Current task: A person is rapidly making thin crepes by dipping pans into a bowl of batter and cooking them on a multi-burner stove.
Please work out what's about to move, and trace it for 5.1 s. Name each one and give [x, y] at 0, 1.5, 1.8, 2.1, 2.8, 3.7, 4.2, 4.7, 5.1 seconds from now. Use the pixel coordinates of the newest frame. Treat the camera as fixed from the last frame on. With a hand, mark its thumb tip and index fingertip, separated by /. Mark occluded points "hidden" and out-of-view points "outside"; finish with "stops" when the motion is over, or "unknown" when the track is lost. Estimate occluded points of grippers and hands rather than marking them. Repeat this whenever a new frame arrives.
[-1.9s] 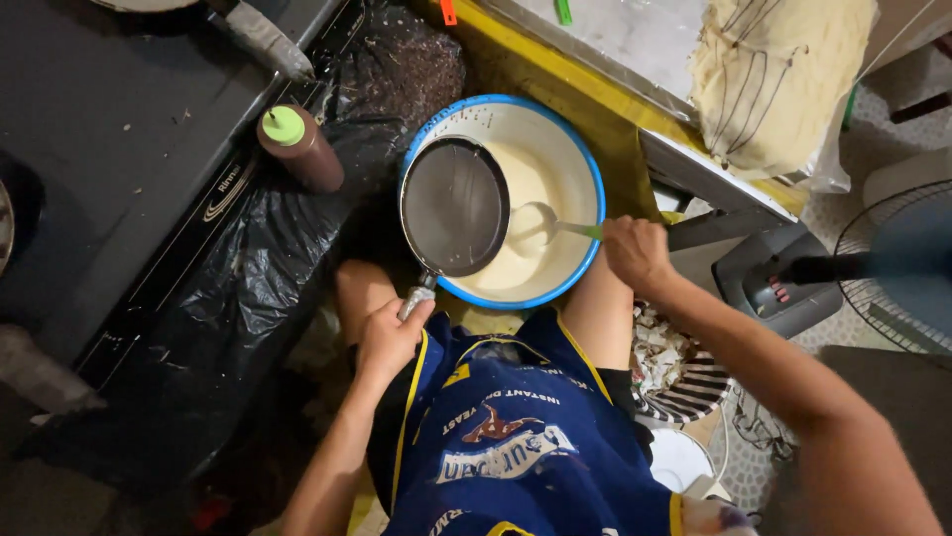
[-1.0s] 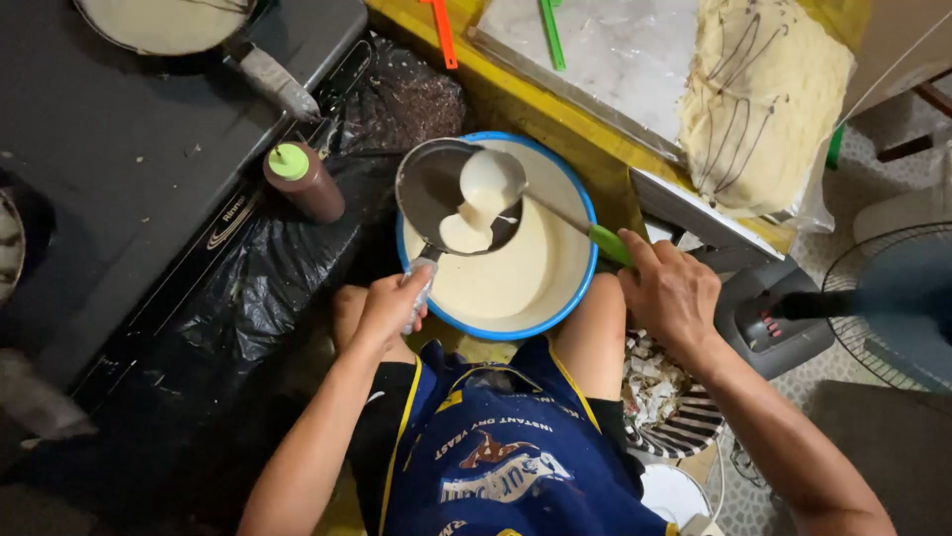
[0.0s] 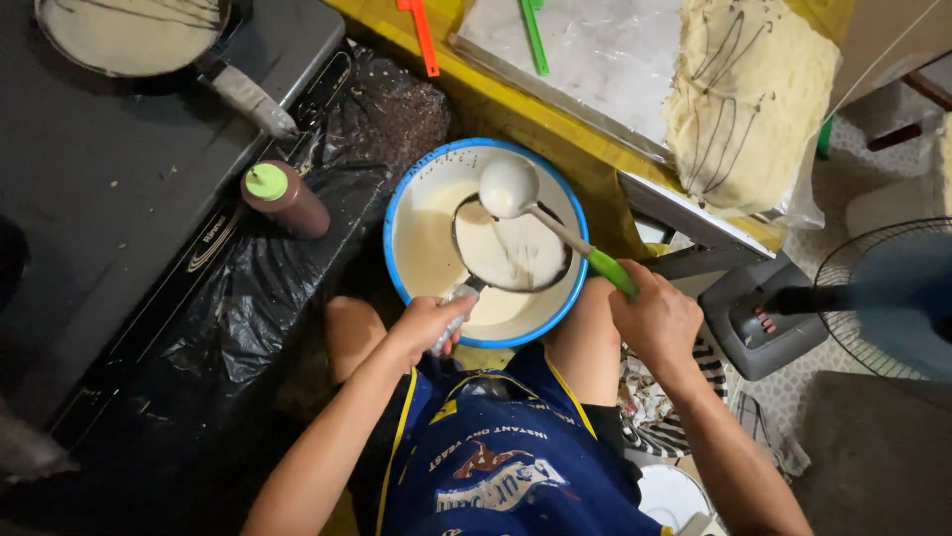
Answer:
small black frying pan with wrapped handle: [510, 244] [490, 259] [467, 254] [450, 267] outside hidden hidden hidden outside
small black frying pan with wrapped handle: outside outside outside outside outside [782, 55] [753, 61] [764, 36] [443, 61]
metal ladle with green handle: [558, 228] [546, 310] [551, 319] hidden hidden [565, 329] stops
left hand: [471, 296]/[465, 319] [421, 333]/[412, 318] [430, 326]/[423, 328] [418, 319]/[422, 336] [125, 338]/[145, 342] unknown
right hand: [617, 293]/[619, 266] [578, 336]/[575, 323] [567, 332]/[573, 314] [284, 387]/[285, 361] outside [753, 194]/[792, 156] [764, 164]/[794, 128] [776, 161]/[807, 109] [552, 223]/[519, 252]

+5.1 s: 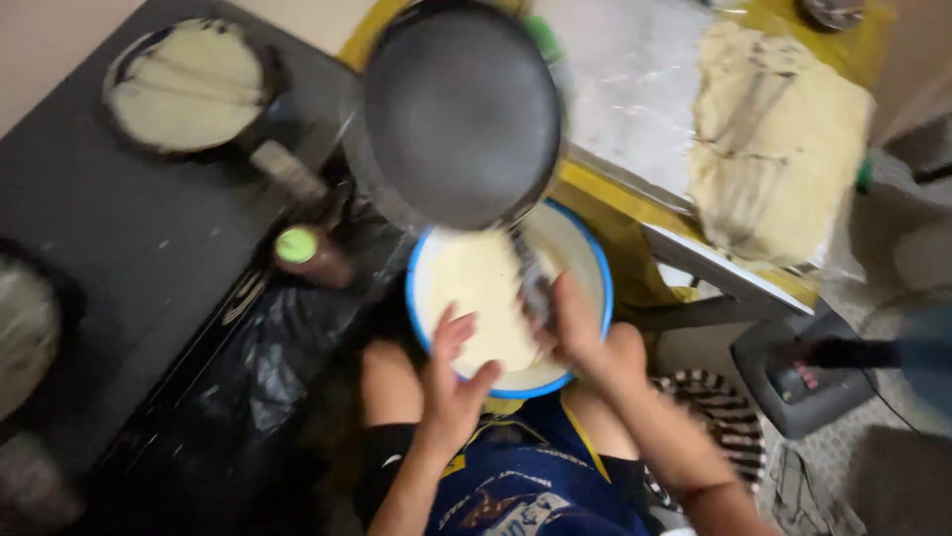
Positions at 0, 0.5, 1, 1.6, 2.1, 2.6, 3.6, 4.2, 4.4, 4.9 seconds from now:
small black frying pan with wrapped handle: [461, 116] [173, 370] [437, 326] [474, 317] [9, 463] [403, 308] [481, 281] [444, 278] [443, 255] [515, 307]
metal ladle with green handle: [579, 374] [579, 374] [579, 374] [579, 374] [571, 365] [564, 358] [550, 308] [527, 282] [532, 300] [564, 296]
chocolate squeeze bottle with green cap: [314, 258] [319, 248] [485, 338] [550, 354] [313, 263] [290, 268] stops
left hand: [478, 366]/[448, 329] [286, 500]/[287, 505] [433, 434]/[426, 467] [466, 425]/[461, 447] [275, 509]/[294, 531] [408, 436]/[396, 453] [445, 353]/[440, 376] [447, 369]/[457, 392] [465, 358]/[472, 378] [485, 363]/[475, 390]
right hand: [561, 273]/[530, 300] [312, 289]/[345, 216] [500, 361]/[499, 302] [561, 376]/[574, 321] [310, 298]/[327, 241] [582, 363]/[584, 350] [636, 352]/[620, 320] [609, 326]/[590, 295] [616, 351]/[596, 320] [622, 351]/[621, 320]

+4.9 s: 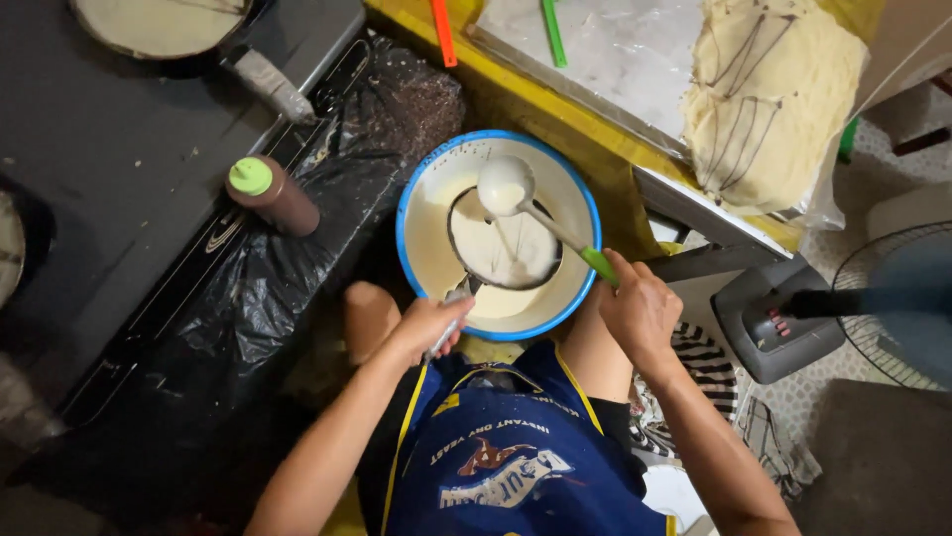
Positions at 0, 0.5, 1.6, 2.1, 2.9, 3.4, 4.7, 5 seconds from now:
small black frying pan with wrapped handle: [504, 238] [525, 229] [500, 253] [457, 222] outside [194, 15] stops
small black frying pan with wrapped handle: [161, 22] [161, 22] [161, 22] [161, 22] outside [825, 47] [143, 268] [138, 304]
metal ladle with green handle: [553, 228] [571, 239] [556, 306] [579, 316] stops
chocolate squeeze bottle with green cap: [274, 195] [274, 195] [274, 195] [274, 195] [274, 195] [274, 195] [274, 195] [302, 168]
left hand: [473, 298]/[462, 326] [483, 325]/[475, 347] [420, 325]/[412, 323] [450, 312]/[441, 330] [254, 68]/[279, 88] [387, 192]/[439, 203] [308, 401]/[297, 391] [274, 421]/[284, 432]
right hand: [608, 284]/[608, 253] [632, 302]/[632, 265] [584, 326]/[592, 326] [421, 180]/[419, 146] [578, 116]/[537, 110] [748, 203]/[762, 188] [340, 237]/[351, 194] [298, 216]/[314, 160]

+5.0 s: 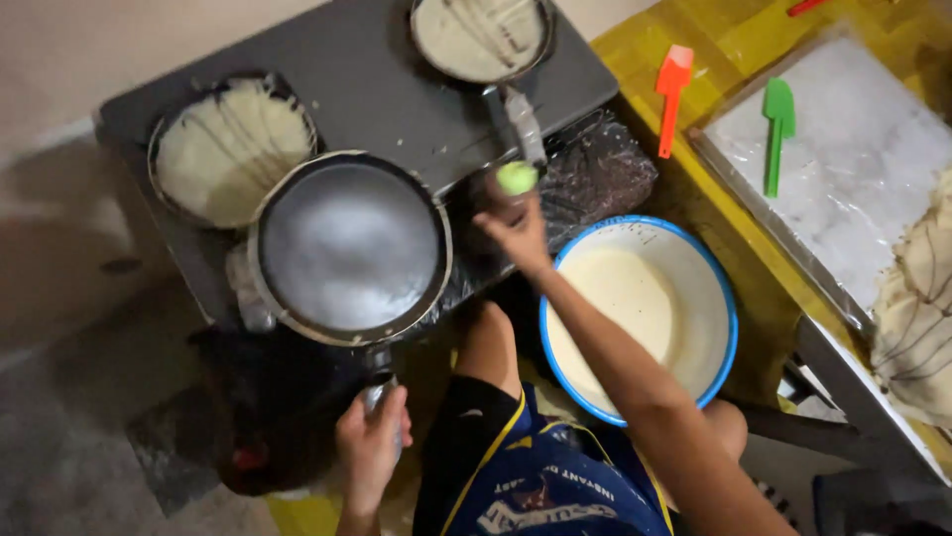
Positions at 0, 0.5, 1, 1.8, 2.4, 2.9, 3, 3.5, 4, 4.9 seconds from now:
small black frying pan with wrapped handle: [351, 249] [638, 346] [660, 347] [436, 221] [702, 346] [651, 316] [633, 313] [631, 309] [645, 304] [680, 274]
metal ladle with green handle: [685, 428] [685, 428] [685, 428] [685, 428] [685, 428] [682, 422] [673, 415] [737, 394] [727, 362] [726, 353]
chocolate squeeze bottle with green cap: [512, 192] [691, 375] [724, 408] [594, 289] [511, 213] stops
left hand: [401, 394]/[403, 408] [574, 424]/[553, 441] [598, 430]/[576, 446] [467, 384]/[455, 391] [611, 452]/[589, 452] [584, 400]/[557, 404] [570, 392]/[543, 395] [558, 368]/[525, 362] [579, 349]/[562, 365] [624, 361]/[612, 378]
right hand: [486, 228]/[516, 187] [689, 404]/[700, 347] [720, 435]/[739, 396] [550, 233]/[573, 193] [849, 518]/[866, 516] [712, 454]/[731, 429] [683, 439]/[697, 423] [792, 445]/[792, 438] [790, 445]/[788, 410] [782, 451]/[783, 409]

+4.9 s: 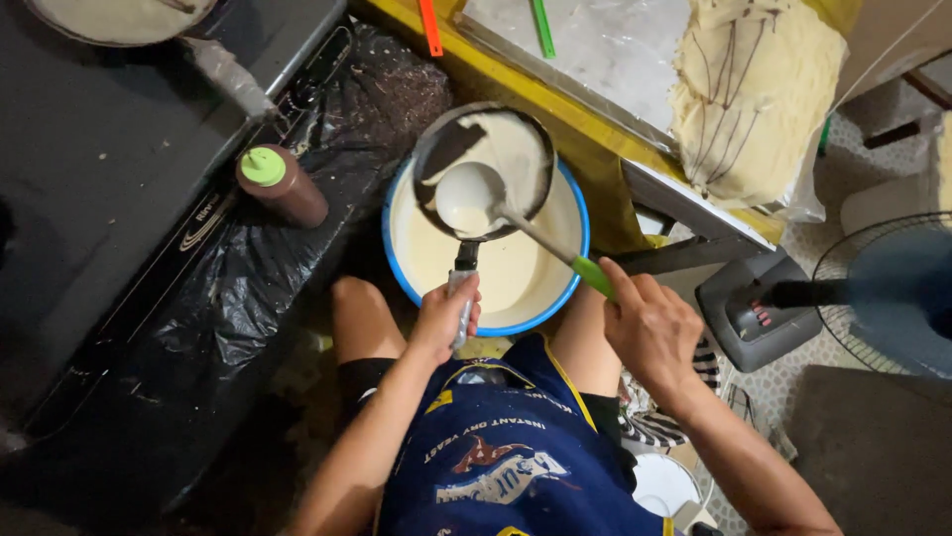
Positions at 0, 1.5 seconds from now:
small black frying pan with wrapped handle: [485, 171] [498, 230]
metal ladle with green handle: [533, 232] [551, 284]
left hand: [474, 278]/[473, 297] [418, 320]/[399, 312]
right hand: [617, 295]/[603, 259] [594, 315]/[591, 298]

